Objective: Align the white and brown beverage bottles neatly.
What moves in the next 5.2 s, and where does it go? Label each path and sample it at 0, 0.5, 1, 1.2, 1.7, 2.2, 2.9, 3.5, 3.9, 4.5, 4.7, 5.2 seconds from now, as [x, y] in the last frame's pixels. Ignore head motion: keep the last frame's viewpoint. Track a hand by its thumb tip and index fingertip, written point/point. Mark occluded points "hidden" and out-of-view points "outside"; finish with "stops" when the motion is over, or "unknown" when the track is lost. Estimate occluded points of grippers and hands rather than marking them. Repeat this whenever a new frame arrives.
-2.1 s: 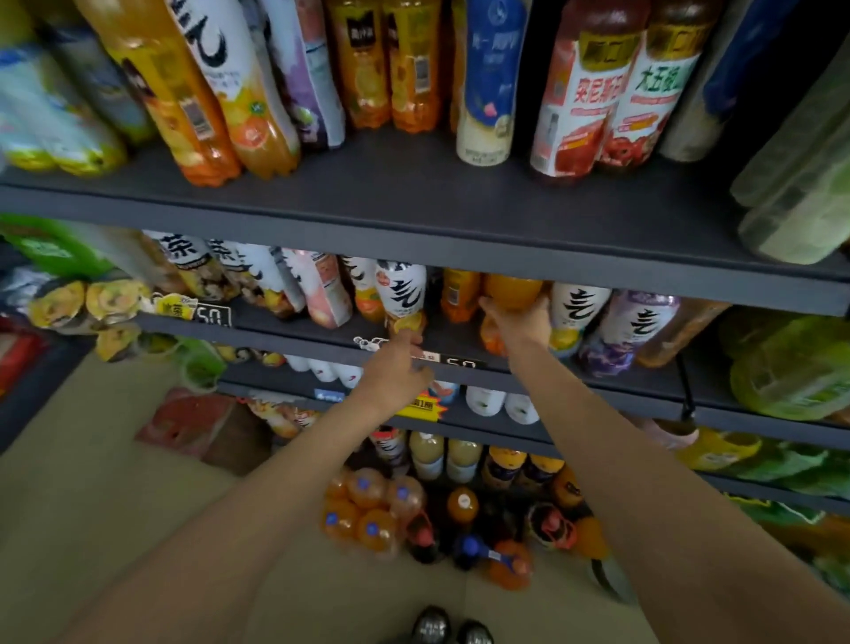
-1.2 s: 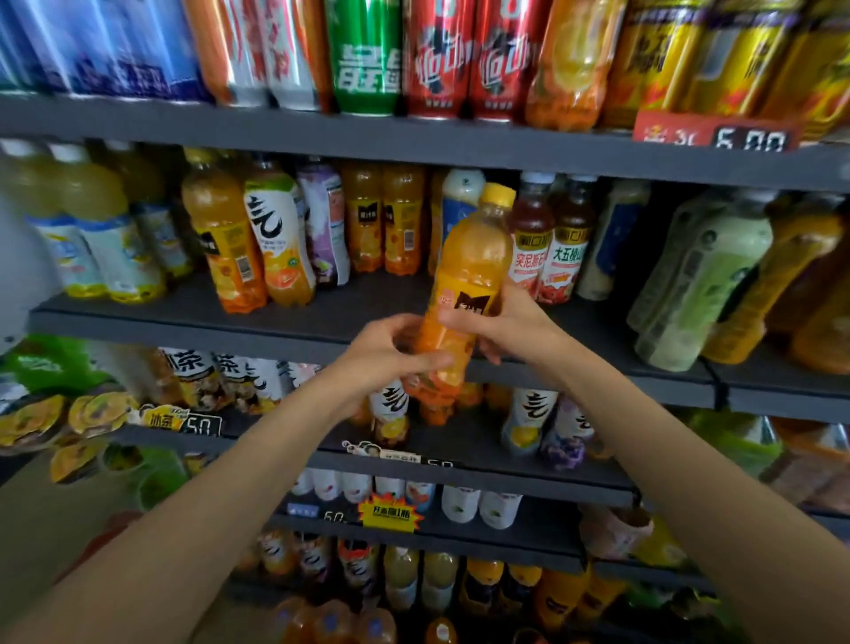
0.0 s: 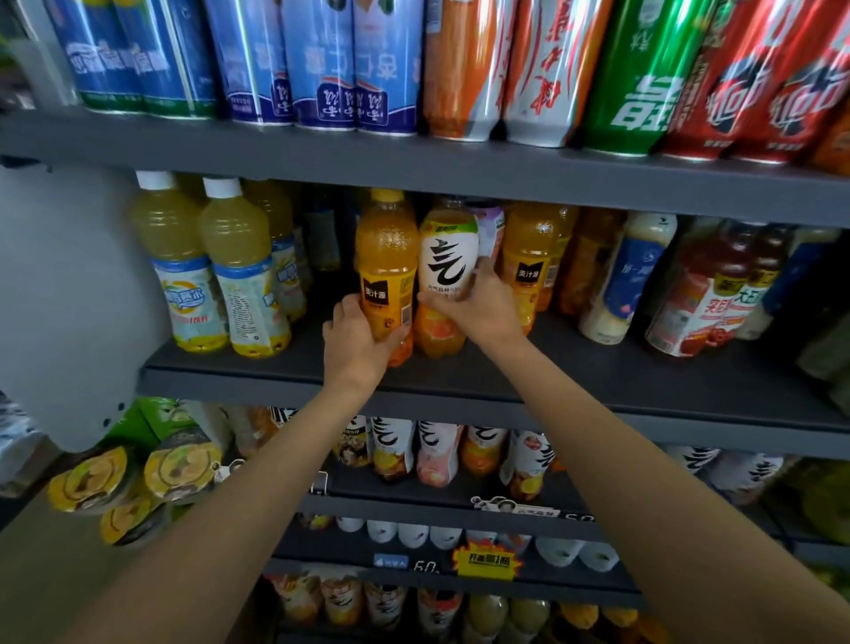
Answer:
white and orange sparkling drink bottle: [446, 272] [560, 330] [637, 512] [641, 493] [572, 455] [583, 458] [560, 481] [583, 480] [587, 460] [583, 465] stops
orange juice bottle with yellow cap: [566, 446] [566, 446] [566, 446] [566, 446] hidden hidden [567, 430] [616, 448] [679, 472] [628, 307] [547, 298] [518, 262]
orange juice bottle with yellow cap: [388, 272] [331, 270] stops
left hand: [404, 323]/[361, 298] [531, 409]/[497, 353] [618, 542]/[593, 482] [580, 521]/[564, 480] [578, 484]/[543, 456] [606, 469]/[557, 429] [595, 502]/[533, 454] [608, 500]/[559, 451] [609, 458]/[568, 418] [630, 405]/[597, 352] [571, 373]/[538, 325] [543, 338]/[511, 298]
right hand: [421, 293]/[460, 266] [529, 384]/[541, 318] [615, 544]/[635, 492] [617, 513]/[644, 480] [561, 474]/[587, 443] [590, 482]/[588, 461] [564, 423]/[599, 407] [600, 468]/[636, 446] [673, 507]/[712, 464] [649, 324]/[675, 283] [552, 318]/[582, 265] [685, 341]/[683, 336]

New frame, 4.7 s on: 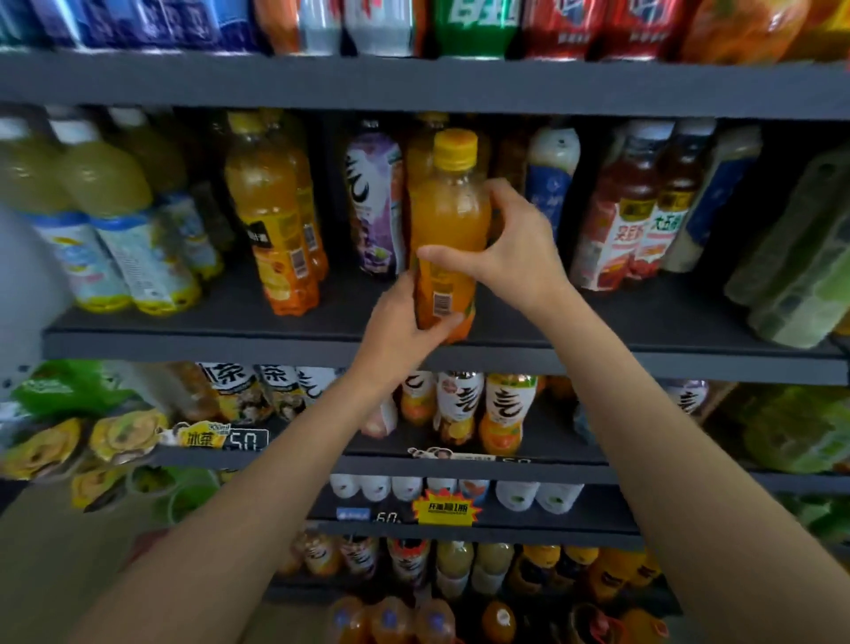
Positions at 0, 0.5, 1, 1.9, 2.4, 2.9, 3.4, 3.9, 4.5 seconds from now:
orange juice bottle with yellow cap: [450, 236] [430, 203] [424, 252] [424, 252] [424, 252] [424, 252] [424, 252] [424, 252] hidden
brown tea bottle with white cap: [710, 403] [710, 403] [710, 403] [710, 403] [710, 403] [709, 398] [742, 426] outside outside
white and blue sparkling drink bottle: [615, 406] [615, 406] [615, 406] [615, 406] [595, 391] [594, 392] stops
white and purple grape drink bottle: [685, 396] [685, 396] [685, 396] [685, 396] [650, 406] stops
left hand: [461, 307]/[433, 263] [442, 276]/[409, 237] [524, 413]/[528, 373] [585, 439]/[592, 395] [610, 385]/[560, 354] [596, 409]/[560, 386] [656, 457]/[647, 430] outside outside
right hand: [416, 246]/[460, 192] [577, 267]/[574, 262] [582, 418]/[589, 410] [669, 398]/[728, 394] [624, 413]/[653, 401] [677, 426]/[703, 406] [705, 427]/[751, 427] [841, 479]/outside outside

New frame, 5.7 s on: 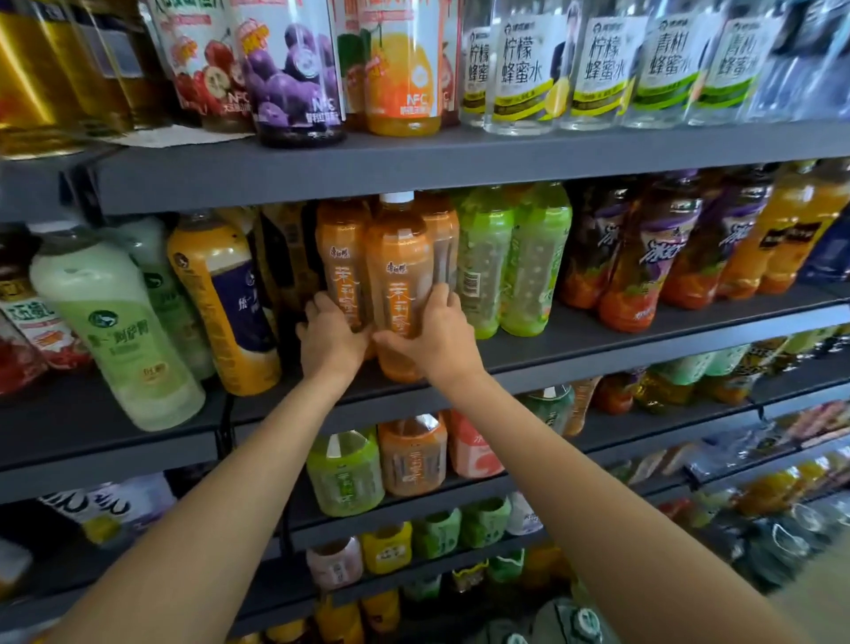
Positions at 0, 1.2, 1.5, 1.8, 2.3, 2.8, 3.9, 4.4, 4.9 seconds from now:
purple and orange iced tea bottle: [618, 390] [640, 382] [630, 383] [655, 416] [767, 274] [666, 248] [655, 240] stops
green tea bottle with white cap: [537, 259] [537, 259] [537, 259] [537, 259] [537, 259] [537, 259] [537, 259] [537, 259] [549, 241]
left hand: [372, 322]/[324, 298] [628, 428]/[619, 407] [612, 432]/[607, 414] [655, 448]/[631, 425] [773, 315]/[748, 289] [657, 295]/[617, 279] [585, 370]/[584, 352] [574, 358]/[564, 342] [562, 268]/[505, 271]
right hand: [374, 331]/[427, 290] [628, 393]/[647, 381] [616, 375]/[633, 363] [652, 441]/[653, 411] [750, 320]/[752, 288] [673, 269]/[694, 255] [588, 413]/[592, 379] [603, 430]/[601, 426] [568, 250]/[571, 233]

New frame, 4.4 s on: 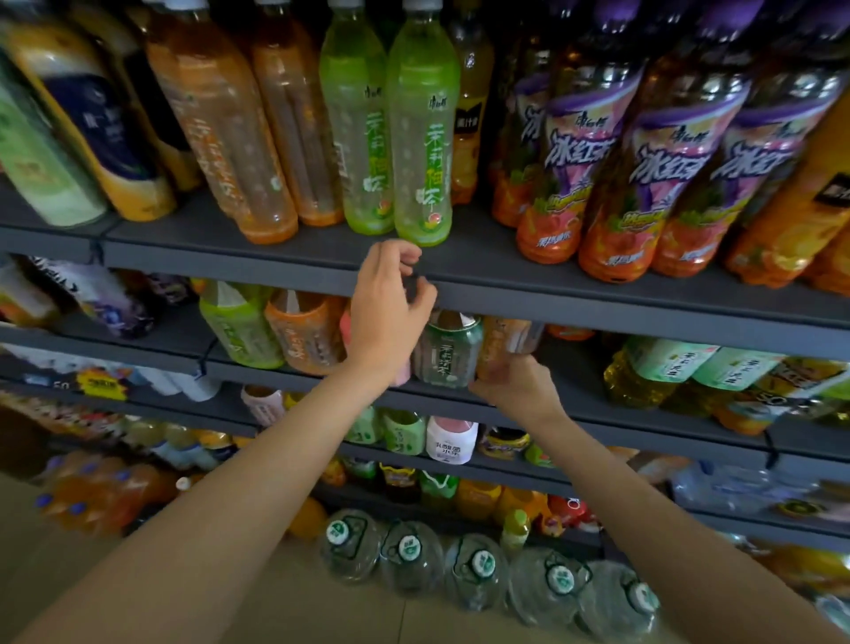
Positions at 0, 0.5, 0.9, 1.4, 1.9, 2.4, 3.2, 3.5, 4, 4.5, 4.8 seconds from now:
orange juice bottle with yellow cap: [469, 109] [469, 109] [466, 109] [436, 100] [498, 166] [68, 134] outside outside outside outside outside
green tea bottle with white cap: [424, 126] [426, 120] [423, 138] [386, 148] [424, 143] [438, 140] stops
left hand: [420, 276]/[416, 254] [448, 161]/[383, 152] [428, 171]/[389, 166] [392, 191]/[353, 175] [425, 177]/[388, 163] [89, 173]/[109, 154] outside outside outside outside outside
right hand: [469, 377]/[482, 376] [448, 134]/[481, 117] [459, 99]/[495, 51] [417, 116]/[464, 83] [456, 197]/[529, 137] outside/[91, 86] outside outside outside outside outside

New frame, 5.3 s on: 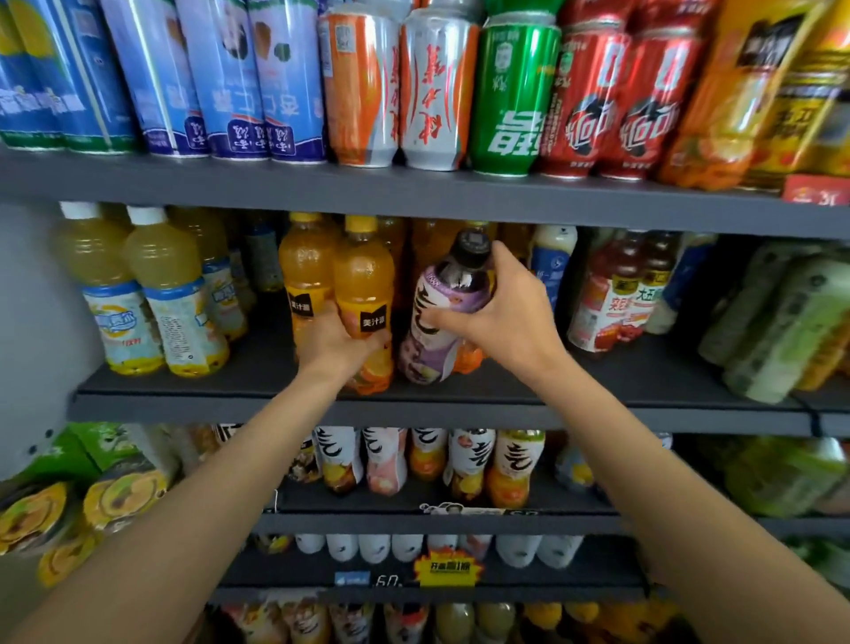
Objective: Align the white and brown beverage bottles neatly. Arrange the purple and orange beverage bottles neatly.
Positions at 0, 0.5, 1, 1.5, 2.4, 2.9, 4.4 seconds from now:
orange juice bottle with yellow cap: [364, 303] [378, 290] [378, 290] [378, 290] [378, 290] hidden hidden
white and purple grape drink bottle: [445, 308] [575, 422] [589, 469] [557, 459] [549, 456] stops
left hand: [389, 327]/[355, 305] [414, 368]/[396, 340] [503, 494]/[529, 443] [532, 484]/[530, 421] [733, 482]/[736, 451] outside [691, 491]/[674, 475]
right hand: [419, 312]/[459, 261] [569, 430]/[574, 353] [577, 487]/[603, 441] [554, 446]/[572, 424] [802, 491]/[795, 477] outside [664, 459]/[670, 436]

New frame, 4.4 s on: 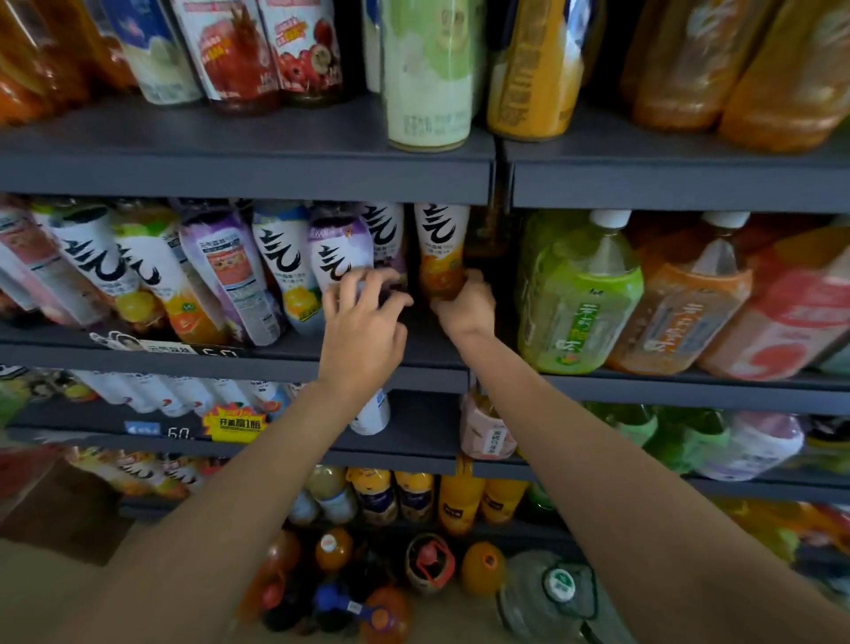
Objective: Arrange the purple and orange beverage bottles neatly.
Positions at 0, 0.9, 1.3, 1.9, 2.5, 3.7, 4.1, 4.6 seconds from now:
left hand: [391, 321]/[400, 307] outside outside outside outside outside outside outside
right hand: [432, 298]/[462, 273] outside outside outside outside outside outside outside

